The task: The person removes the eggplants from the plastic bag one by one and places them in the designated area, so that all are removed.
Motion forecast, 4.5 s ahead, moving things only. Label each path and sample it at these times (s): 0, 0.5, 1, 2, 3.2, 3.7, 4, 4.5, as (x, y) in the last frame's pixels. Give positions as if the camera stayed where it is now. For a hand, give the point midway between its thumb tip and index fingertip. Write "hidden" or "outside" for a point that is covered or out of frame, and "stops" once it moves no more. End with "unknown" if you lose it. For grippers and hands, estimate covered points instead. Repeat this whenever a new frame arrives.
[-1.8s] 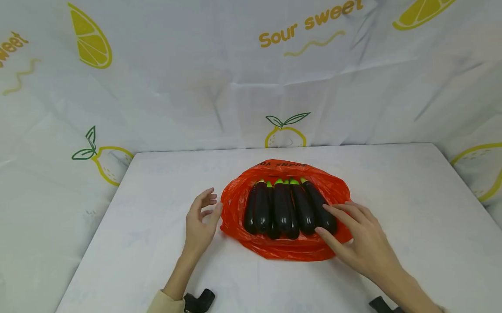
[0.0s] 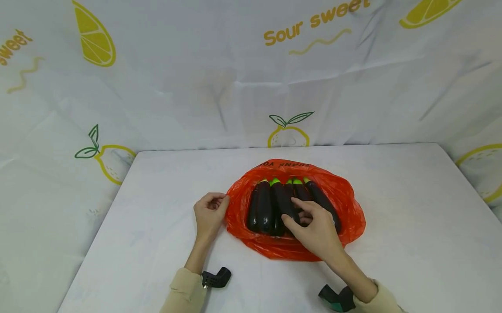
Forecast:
dark purple eggplant: (285, 205) (291, 204) (303, 194) (364, 180) (365, 190) stops
right hand: (293, 209) (302, 210) (315, 204) (376, 188) (376, 197) (377, 198) (379, 196) (378, 188)

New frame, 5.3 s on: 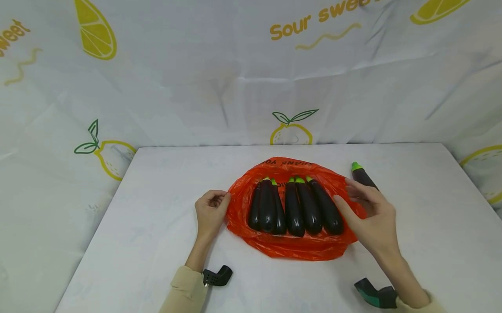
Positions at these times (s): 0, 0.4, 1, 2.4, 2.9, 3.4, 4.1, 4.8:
dark purple eggplant: (267, 205) (267, 205) (267, 205) (266, 204) (265, 204) (266, 203) (269, 204) (277, 203)
right hand: (349, 192) (335, 193) (309, 200) (273, 206) (273, 208) (273, 208) (278, 212) (287, 211)

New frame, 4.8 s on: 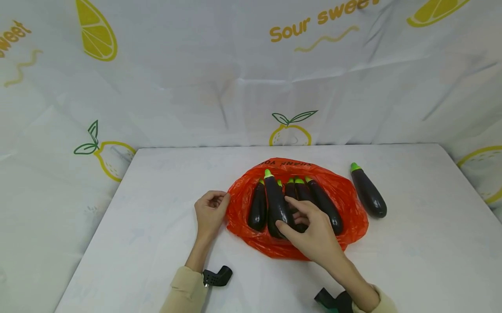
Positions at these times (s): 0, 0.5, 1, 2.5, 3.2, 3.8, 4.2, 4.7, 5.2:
dark purple eggplant: (277, 203) (293, 197) (307, 193) (372, 178) (392, 182) (385, 185) stops
right hand: (287, 211) (304, 205) (318, 199) (384, 186) (405, 189) (401, 193) (399, 193) (397, 192) (401, 184)

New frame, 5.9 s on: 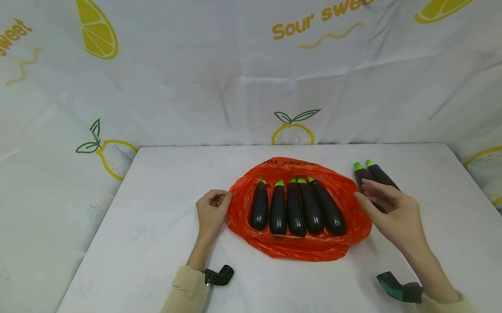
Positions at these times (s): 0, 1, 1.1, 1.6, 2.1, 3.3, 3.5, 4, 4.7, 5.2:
dark purple eggplant: (329, 207) (329, 207) (328, 206) (327, 205) (327, 205) (330, 201) (337, 195) (355, 188) (384, 179) (400, 175)
right hand: (367, 192) (336, 209) (335, 211) (335, 215) (337, 214) (343, 211) (350, 206) (368, 198) (399, 188) (417, 183)

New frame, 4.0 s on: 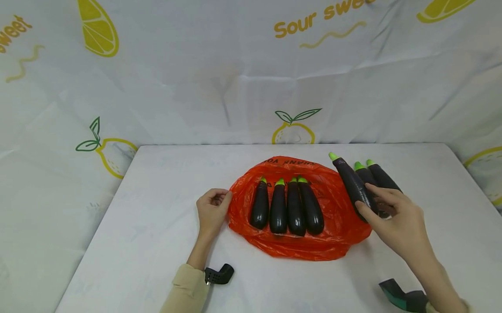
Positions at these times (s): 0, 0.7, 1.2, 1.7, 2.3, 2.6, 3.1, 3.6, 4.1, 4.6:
dark purple eggplant: (355, 188) (385, 179) (401, 175) (409, 177) (407, 182) (404, 182) (403, 183) stops
right hand: (369, 197) (399, 188) (418, 183) (428, 185) (428, 191) (425, 191) (425, 193) (424, 192) (424, 188) (407, 186)

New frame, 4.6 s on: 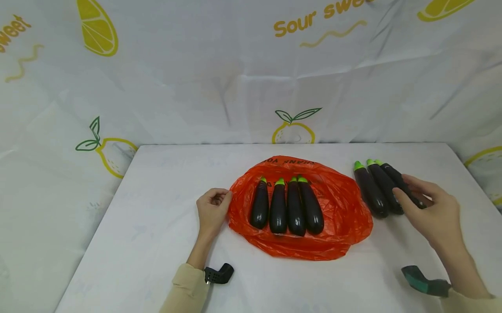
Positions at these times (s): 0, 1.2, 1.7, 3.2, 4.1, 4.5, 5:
dark purple eggplant: (311, 206) (311, 206) (311, 206) (311, 204) (326, 200) (336, 195) (363, 185)
right hand: (407, 185) (345, 199) (328, 205) (321, 211) (338, 210) (350, 207) (379, 195)

